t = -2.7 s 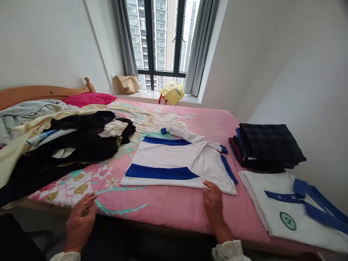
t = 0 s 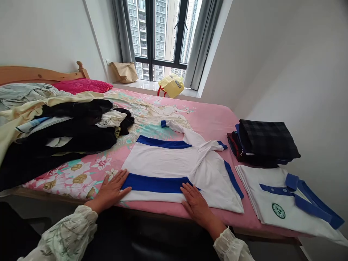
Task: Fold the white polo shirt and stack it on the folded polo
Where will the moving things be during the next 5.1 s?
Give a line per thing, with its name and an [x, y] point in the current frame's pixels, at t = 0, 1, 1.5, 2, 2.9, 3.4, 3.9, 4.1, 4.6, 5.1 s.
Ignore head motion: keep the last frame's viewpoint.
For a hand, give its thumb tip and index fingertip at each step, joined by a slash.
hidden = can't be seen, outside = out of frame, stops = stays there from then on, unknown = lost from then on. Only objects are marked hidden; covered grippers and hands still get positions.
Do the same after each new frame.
white long-sleeved polo shirt with blue side panels: [180, 167] [176, 156] [175, 150] [192, 164] [177, 169] [179, 171] [180, 172] [177, 171] [175, 171] [174, 170]
left hand: [131, 187]/[131, 173] [211, 154]/[213, 154] [227, 149]/[225, 147] [232, 136]/[230, 137] [133, 164]/[134, 166] [128, 169]/[127, 165] [126, 177]/[127, 169] [124, 177]/[126, 170] [124, 181]/[124, 172] [124, 181]/[124, 172]
right hand: [184, 200]/[179, 188] [193, 191]/[189, 181] unknown

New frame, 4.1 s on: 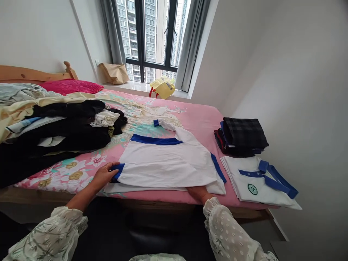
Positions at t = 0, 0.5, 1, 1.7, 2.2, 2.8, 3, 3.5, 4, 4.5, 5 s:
white long-sleeved polo shirt with blue side panels: [169, 163] [167, 164] [164, 164] [165, 171] [164, 171] [159, 163] [160, 161] [167, 167] [171, 167] [168, 167] [165, 173]
left hand: [121, 171]/[122, 166] [120, 175]/[120, 169] [120, 176]/[120, 168] [178, 153]/[180, 151] [181, 153]/[183, 152] [181, 172]/[182, 161] [181, 168]/[181, 158] [149, 169]/[154, 162] [116, 180]/[118, 170] [134, 184]/[137, 172] [151, 154]/[154, 151]
right hand: [189, 184]/[182, 180] [191, 186]/[190, 176] [217, 193]/[216, 184] [216, 179]/[215, 176] [217, 178]/[216, 180] [186, 176]/[188, 167] [189, 176]/[194, 167] [196, 179]/[198, 171] [184, 183]/[185, 173] [168, 180]/[170, 169] [179, 156]/[176, 154]

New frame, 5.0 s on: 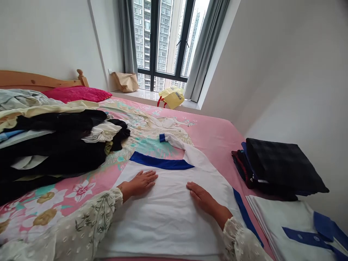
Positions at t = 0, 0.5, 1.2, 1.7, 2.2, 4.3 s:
white long-sleeved polo shirt with blue side panels: [169, 203] [169, 203] [165, 207] [170, 206] [172, 210] [173, 221]
left hand: [153, 183]/[158, 177] [140, 154]/[144, 151] [138, 158]/[143, 155] [133, 157]/[135, 158] [110, 202]/[119, 202] [122, 178]/[113, 183]
right hand: [191, 192]/[186, 185] [202, 170]/[203, 164] unknown

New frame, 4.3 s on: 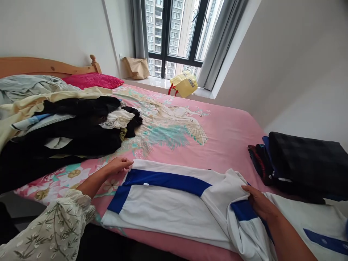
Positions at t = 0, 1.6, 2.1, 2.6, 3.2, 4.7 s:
white long-sleeved polo shirt with blue side panels: [182, 204] [175, 200] [174, 196] [179, 198] [182, 198] [182, 198]
right hand: [240, 187]/[235, 183] [229, 173]/[225, 175] [231, 174]/[226, 174] [245, 186]/[243, 184] [255, 241]/[256, 227] [287, 252]/[278, 242]

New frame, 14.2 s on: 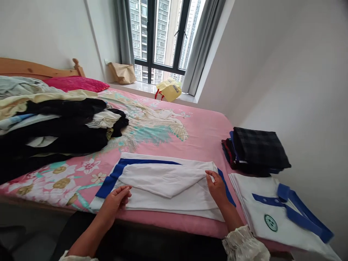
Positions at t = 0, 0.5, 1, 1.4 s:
left hand: [130, 189]/[130, 187] [128, 169]/[129, 166] [129, 165]/[126, 167] [126, 158]/[124, 156]
right hand: [207, 176]/[205, 172] [200, 170]/[197, 169] [201, 170]/[199, 171] [200, 162]/[198, 161]

